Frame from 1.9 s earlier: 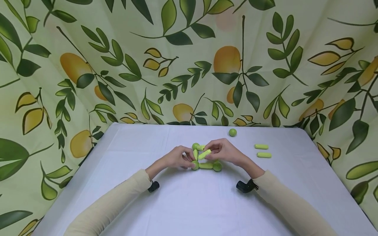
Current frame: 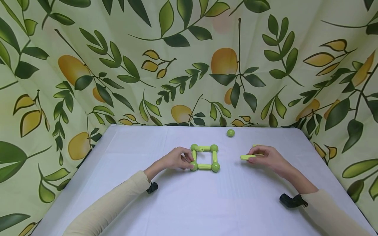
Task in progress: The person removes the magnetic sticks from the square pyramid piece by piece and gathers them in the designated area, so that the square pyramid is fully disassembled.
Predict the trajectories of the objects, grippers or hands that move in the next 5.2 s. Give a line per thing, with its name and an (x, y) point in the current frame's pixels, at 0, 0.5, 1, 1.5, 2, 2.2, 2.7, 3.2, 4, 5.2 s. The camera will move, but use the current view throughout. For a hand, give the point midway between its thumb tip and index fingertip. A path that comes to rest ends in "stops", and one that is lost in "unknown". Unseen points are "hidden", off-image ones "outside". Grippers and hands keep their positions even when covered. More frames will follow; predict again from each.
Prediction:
light green magnetic stick: (247, 157) (259, 160) (267, 161) stops
left hand: (195, 167) (195, 167) (195, 167) (195, 167) (195, 167) (195, 167) (195, 167) (195, 167) (195, 167) (192, 149)
right hand: (251, 159) (264, 161) (274, 162) (272, 163) (270, 163) (270, 163) (273, 158) (261, 151) (236, 148) (210, 149)

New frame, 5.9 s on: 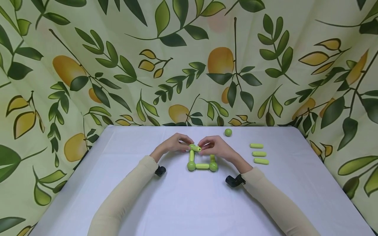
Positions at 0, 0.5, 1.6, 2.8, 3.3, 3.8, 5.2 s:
light green magnetic stick: (196, 148) (196, 149) (196, 148) (214, 146) (227, 146) (240, 148) (274, 149)
right hand: (201, 151) (199, 151) (199, 151) (219, 148) (232, 148) (245, 151) (283, 152)

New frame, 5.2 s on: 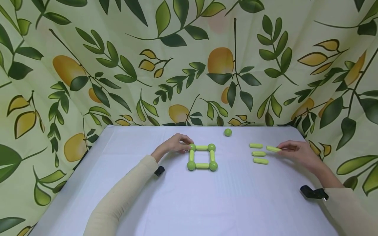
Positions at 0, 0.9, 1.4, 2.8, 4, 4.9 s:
left hand: (194, 147) (194, 147) (194, 147) (194, 147) (194, 147) (212, 145)
right hand: (282, 152) (287, 149) (286, 149) (275, 143) (232, 154) (215, 156)

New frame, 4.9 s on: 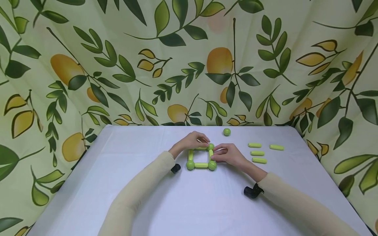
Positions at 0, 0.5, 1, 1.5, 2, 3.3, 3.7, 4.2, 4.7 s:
light green magnetic stick: (211, 155) (211, 153) (211, 154) (211, 153) (212, 151) (238, 151) (250, 151) (265, 152) (279, 157)
left hand: (211, 145) (212, 146) (212, 146) (212, 146) (212, 146) (202, 149) stops
right hand: (214, 155) (214, 156) (214, 156) (214, 156) (214, 156) (241, 155) (254, 154) (269, 155) (284, 158)

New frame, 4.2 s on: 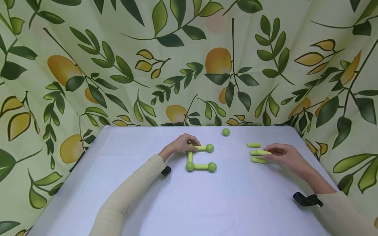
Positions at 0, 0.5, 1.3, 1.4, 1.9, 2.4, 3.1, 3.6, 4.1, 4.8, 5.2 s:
light green magnetic stick: (264, 152) (278, 157) stops
right hand: (268, 155) (283, 158) (283, 156) (283, 156) (284, 152) (265, 145) (236, 145) (218, 148) (207, 150) (207, 150) (210, 149)

